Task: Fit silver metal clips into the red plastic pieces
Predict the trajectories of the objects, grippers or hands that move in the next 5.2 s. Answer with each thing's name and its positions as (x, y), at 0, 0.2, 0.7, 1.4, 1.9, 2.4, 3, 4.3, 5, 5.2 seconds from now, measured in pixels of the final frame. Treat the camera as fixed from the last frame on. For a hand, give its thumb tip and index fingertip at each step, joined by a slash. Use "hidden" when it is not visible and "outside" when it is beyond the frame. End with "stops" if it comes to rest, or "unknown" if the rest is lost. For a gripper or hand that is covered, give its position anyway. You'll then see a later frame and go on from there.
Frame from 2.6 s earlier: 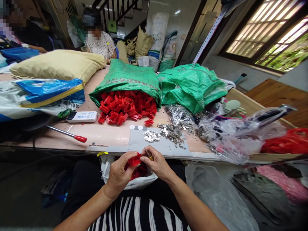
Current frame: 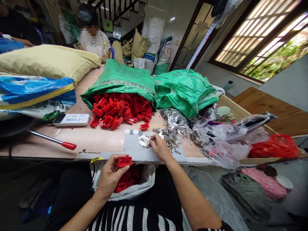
red plastic piece: (125, 161) (126, 160) (127, 158) (128, 159) (127, 154) (127, 153) (127, 153) (130, 164) hidden hidden
small yellow-handled screwdriver: (154, 140) (154, 141) (141, 159) (143, 160) (139, 153) (136, 157) (136, 159) hidden hidden hidden
silver metal clip: hidden (150, 141) (134, 156) (135, 158) hidden hidden hidden hidden hidden hidden
left hand: (128, 165)/(125, 158) (129, 163)/(126, 156) (127, 158)/(127, 148) (128, 159)/(129, 150) (130, 159)/(129, 150) (129, 158)/(132, 150) (130, 158)/(131, 150) (128, 159)/(126, 162) (127, 167)/(125, 166) (126, 165)/(125, 161)
right hand: (151, 140)/(150, 140) (152, 142)/(150, 141) (137, 160)/(133, 160) (137, 163)/(136, 158) (139, 156)/(134, 152) (137, 159)/(133, 159) (135, 159)/(132, 159) (139, 159)/(132, 161) (147, 133)/(142, 130) (145, 135)/(140, 131)

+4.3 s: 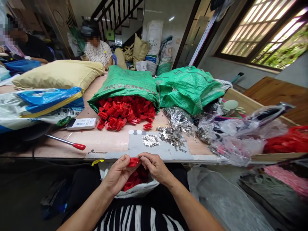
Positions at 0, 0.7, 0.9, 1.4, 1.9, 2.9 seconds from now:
red plastic piece: (148, 126) (148, 126) (146, 126) (131, 161) stops
left hand: (131, 157)/(130, 160) (131, 165)/(129, 165) (130, 163)/(129, 159) (134, 160)/(133, 156) stops
right hand: (141, 156)/(135, 159) (150, 133)/(145, 130) (148, 134)/(143, 131) (142, 162)/(136, 160) (173, 144)/(173, 144) (171, 147)/(170, 147)

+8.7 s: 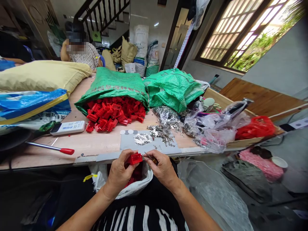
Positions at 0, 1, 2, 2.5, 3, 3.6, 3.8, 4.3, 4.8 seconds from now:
red plastic piece: (135, 158) (139, 167) (135, 161) (135, 163) (135, 163) (136, 163) (137, 165) (128, 155) (126, 152)
small yellow-handled screwdriver: (151, 158) (150, 161) (146, 163) (146, 162) (149, 160) (149, 158) (149, 159) (142, 151) (134, 156)
left hand: (136, 162)/(135, 153) (139, 159)/(139, 162) (136, 164)/(136, 150) (137, 166)/(136, 152) (137, 166)/(136, 155) (138, 167)/(138, 156) (139, 168)/(140, 158) (131, 159)/(131, 151) (126, 156)/(131, 147)
right hand: (146, 158)/(144, 159) (143, 161)/(142, 162) (145, 164)/(141, 164) (144, 164)/(140, 165) (144, 160)/(141, 160) (141, 161)/(145, 160) (140, 162)/(145, 161) (138, 154)/(136, 154) (134, 157)/(131, 156)

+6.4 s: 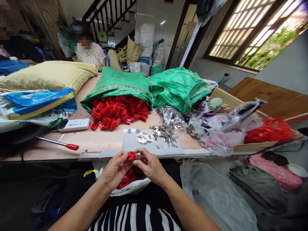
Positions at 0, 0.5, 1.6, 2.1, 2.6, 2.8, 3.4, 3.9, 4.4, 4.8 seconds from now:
red plastic piece: (130, 157) (132, 159) (127, 157) (128, 152) (131, 153) (130, 154) (131, 153) (127, 149) stops
small yellow-handled screwdriver: (141, 157) (140, 160) hidden (154, 143) (142, 154) (142, 153) (142, 155) (139, 148) (138, 153) (140, 149)
silver metal clip: hidden hidden (153, 140) (146, 144) (135, 157) (135, 155) hidden hidden hidden hidden
left hand: (129, 153)/(127, 156) (131, 157)/(127, 156) (127, 157)/(127, 147) (129, 154)/(128, 144) (132, 156)/(132, 146) stops
right hand: (134, 162)/(134, 154) (135, 163)/(135, 154) (155, 140)/(154, 140) (146, 144)/(148, 142) (133, 158)/(138, 155) (134, 156)/(139, 155) (133, 155)/(139, 156) (138, 149)/(135, 149) (137, 154)/(135, 154) (135, 151)/(136, 150)

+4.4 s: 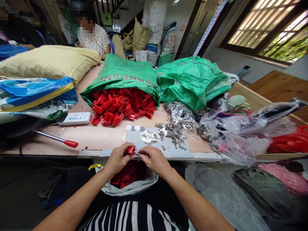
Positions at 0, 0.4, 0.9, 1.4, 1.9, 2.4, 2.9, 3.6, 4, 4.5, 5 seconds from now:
red plastic piece: (130, 150) (131, 150) (131, 151) (132, 152) (132, 152) (131, 153) (132, 161) hidden hidden hidden hidden
small yellow-handled screwdriver: (141, 154) (143, 150) (146, 151) (142, 156) (139, 157) (146, 154) (142, 164) (147, 153) (145, 146) (147, 147) (148, 146)
left hand: (133, 155)/(136, 147) (135, 156)/(135, 146) (134, 157)/(135, 147) (135, 157)/(138, 147) (134, 157)/(137, 149) (135, 158)/(134, 149) (130, 155)/(133, 156) (128, 170)/(126, 168) (117, 183)/(122, 174) (132, 175)/(138, 159) unknown
right hand: (140, 155)/(138, 155) (139, 152)/(140, 151) (142, 152)/(140, 151) (142, 157)/(139, 156) (141, 155)/(139, 156) (145, 156)/(141, 155) (139, 167)/(132, 156) (145, 154)/(141, 151) (143, 145)/(142, 144) (145, 145)/(143, 144) (146, 145)/(144, 144)

